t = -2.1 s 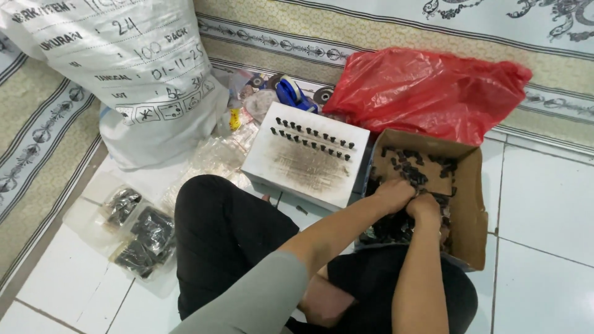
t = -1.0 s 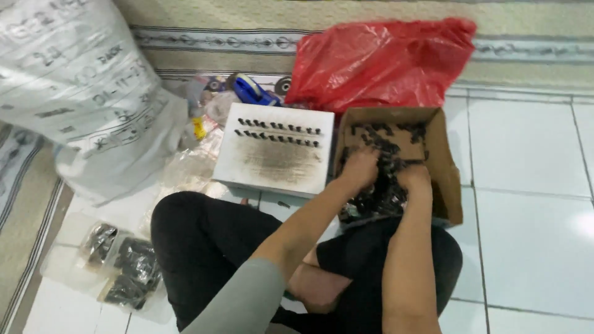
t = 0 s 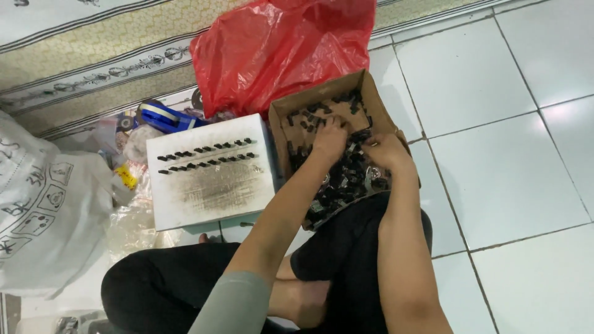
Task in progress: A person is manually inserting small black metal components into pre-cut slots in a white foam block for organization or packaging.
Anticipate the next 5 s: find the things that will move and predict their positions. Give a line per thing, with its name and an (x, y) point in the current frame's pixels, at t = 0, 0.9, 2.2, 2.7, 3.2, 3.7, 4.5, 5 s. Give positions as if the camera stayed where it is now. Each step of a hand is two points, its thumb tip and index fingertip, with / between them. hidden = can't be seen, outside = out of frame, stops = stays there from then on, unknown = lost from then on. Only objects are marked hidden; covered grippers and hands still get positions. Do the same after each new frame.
small black metal component: hidden hidden hidden hidden hidden (246, 182) (224, 183) (229, 188)
left hand: (338, 138)/(343, 132) (362, 109)/(363, 87) (341, 147)/(346, 151) (341, 137)/(344, 136) (338, 146)/(336, 154) (263, 177)/(265, 169) (233, 180)/(234, 169) (236, 180)/(237, 173)
right hand: (361, 149)/(365, 149) (355, 144)/(361, 143) (359, 143)/(360, 136) (349, 137)/(358, 139) (371, 145)/(376, 147) (351, 145)/(357, 140) (246, 171)/(247, 169) (253, 178)/(253, 178)

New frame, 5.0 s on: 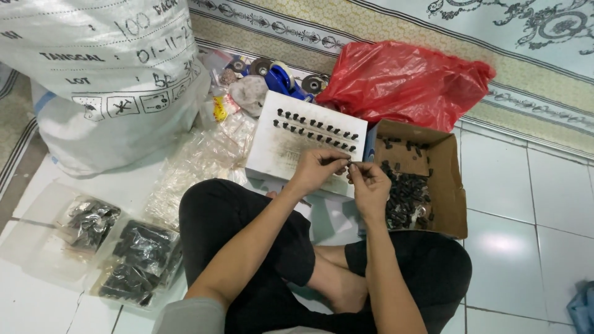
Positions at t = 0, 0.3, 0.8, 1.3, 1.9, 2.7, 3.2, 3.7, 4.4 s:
small black metal component: (350, 164) (354, 161) (354, 161) (354, 162) (355, 161) (348, 157) (352, 157) (366, 157) (366, 157)
left hand: (344, 161)/(347, 156) (346, 163)/(349, 158) (347, 163)/(351, 157) (348, 164)/(352, 157) (349, 163)/(352, 158) (340, 171)/(343, 157) (346, 174)/(348, 160) (381, 190)/(383, 183) (400, 165)/(394, 172)
right hand: (353, 167)/(352, 168) (355, 165)/(353, 162) (358, 165)/(356, 164) (358, 166)/(356, 167) (357, 168)/(355, 166) (353, 163)/(354, 158) (354, 163)/(354, 155) (406, 184)/(418, 187) (405, 182)/(403, 179)

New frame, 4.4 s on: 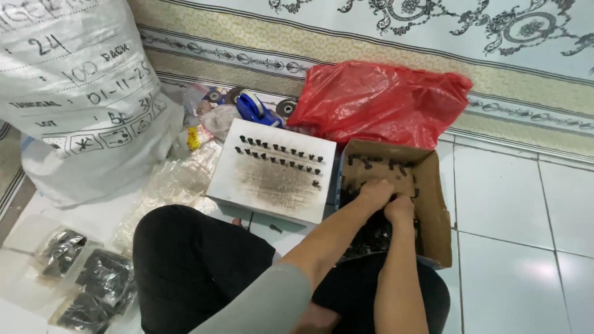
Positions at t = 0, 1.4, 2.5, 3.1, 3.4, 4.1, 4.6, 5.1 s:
small black metal component: hidden (368, 177) (322, 179) (329, 169) (323, 176) stops
left hand: (388, 186)/(383, 194) (324, 181)/(327, 173) (317, 179)/(319, 172) (314, 173)/(317, 162) (308, 191)/(314, 178) (314, 194)/(317, 181) (381, 213)/(385, 206) (396, 205)/(393, 209)
right hand: (395, 204)/(396, 201) (369, 175)/(366, 177) (327, 180)/(327, 181) (336, 171)/(338, 168) (327, 180)/(327, 177) (326, 184)/(329, 178) (403, 223)/(410, 224) (401, 206)/(403, 204)

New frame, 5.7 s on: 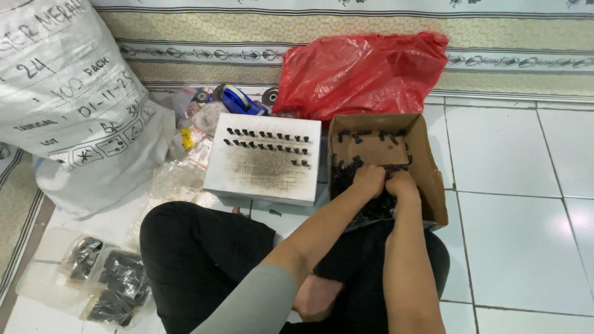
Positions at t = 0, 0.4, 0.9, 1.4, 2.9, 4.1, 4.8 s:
small black metal component: hidden hidden hidden hidden (257, 169) (285, 162) (289, 162)
left hand: (376, 179)/(377, 183) (381, 166)/(380, 163) (373, 178)/(375, 184) (322, 180)/(325, 173) (269, 169)/(271, 161) (269, 169)/(274, 161) (375, 182)/(377, 180)
right hand: (392, 181)/(392, 182) (388, 171)/(389, 171) (394, 186)/(399, 188) (383, 167)/(389, 166) (275, 172)/(275, 170) (297, 166)/(298, 163) (398, 190)/(408, 191)

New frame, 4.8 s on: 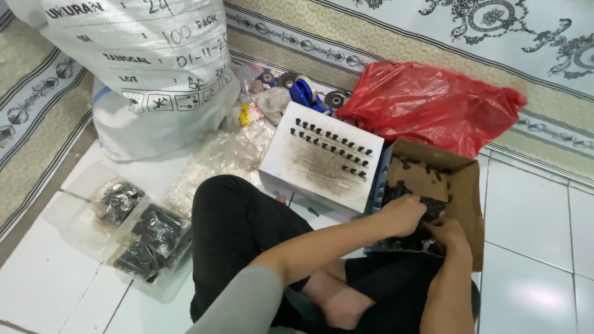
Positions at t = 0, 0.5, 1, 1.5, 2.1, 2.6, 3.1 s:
left hand: (417, 214)/(417, 212) (422, 205)/(421, 214) (420, 210)/(416, 214) (412, 213)/(411, 218) (402, 207)/(402, 212) (411, 200)/(408, 207) (405, 197)/(404, 200)
right hand: (422, 227)/(430, 230) (427, 222)/(426, 219) (427, 221)/(426, 219) (420, 218)/(421, 236) (418, 210)/(422, 222) (414, 207)/(414, 208) (411, 202)/(414, 215)

